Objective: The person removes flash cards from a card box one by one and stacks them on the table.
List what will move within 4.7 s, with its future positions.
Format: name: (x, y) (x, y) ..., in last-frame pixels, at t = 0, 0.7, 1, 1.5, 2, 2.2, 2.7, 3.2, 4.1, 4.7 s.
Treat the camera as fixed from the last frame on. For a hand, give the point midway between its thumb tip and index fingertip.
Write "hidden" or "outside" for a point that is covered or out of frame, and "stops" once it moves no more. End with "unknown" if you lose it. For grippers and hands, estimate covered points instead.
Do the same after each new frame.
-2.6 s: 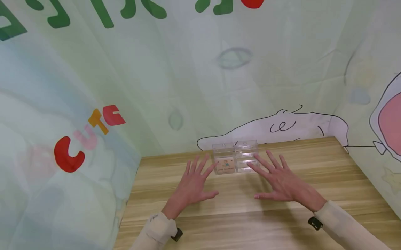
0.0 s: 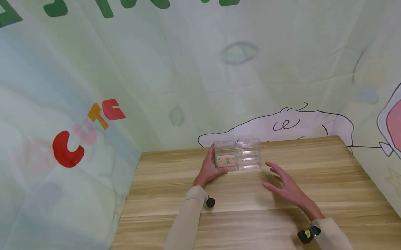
right hand: (256, 172) (237, 165) (230, 161) (227, 160) (227, 161) (227, 161) (227, 161) (227, 161) (223, 163) (223, 162)

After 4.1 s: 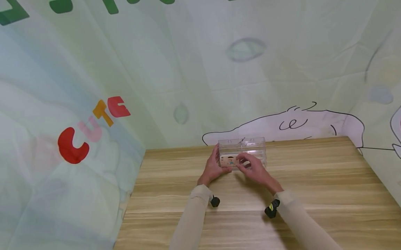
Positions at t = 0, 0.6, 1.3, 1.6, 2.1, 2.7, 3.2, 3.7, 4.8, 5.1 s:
peach 'play football' flash card: (230, 162) (230, 163) (233, 160) (236, 161) (248, 173) (264, 187) (267, 193) (268, 195) stops
right hand: (228, 162) (227, 161) (231, 157) (233, 156) (245, 167) (260, 180) (262, 187) (262, 189) stops

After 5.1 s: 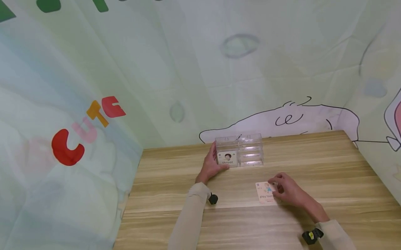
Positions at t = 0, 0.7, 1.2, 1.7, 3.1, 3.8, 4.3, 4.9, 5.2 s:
right hand: (261, 186) (260, 184) (255, 173) (238, 164) (226, 161) (227, 162) (226, 162) (223, 160) (223, 160)

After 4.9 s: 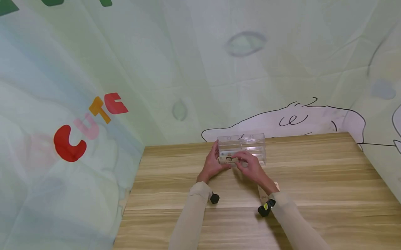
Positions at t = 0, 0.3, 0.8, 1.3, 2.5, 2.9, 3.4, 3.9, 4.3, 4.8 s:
white 'throat' flash card: (228, 159) (228, 159) (231, 159) (238, 161) (264, 181) (269, 186) (270, 189) stops
right hand: (225, 160) (225, 160) (230, 157) (236, 156) (259, 174) (263, 177) (264, 180) (264, 182) stops

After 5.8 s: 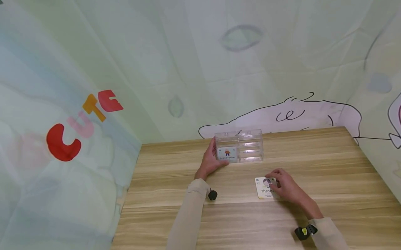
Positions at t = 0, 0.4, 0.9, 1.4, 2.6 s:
right hand: (259, 180) (258, 180) (259, 178) (257, 167) (229, 153)

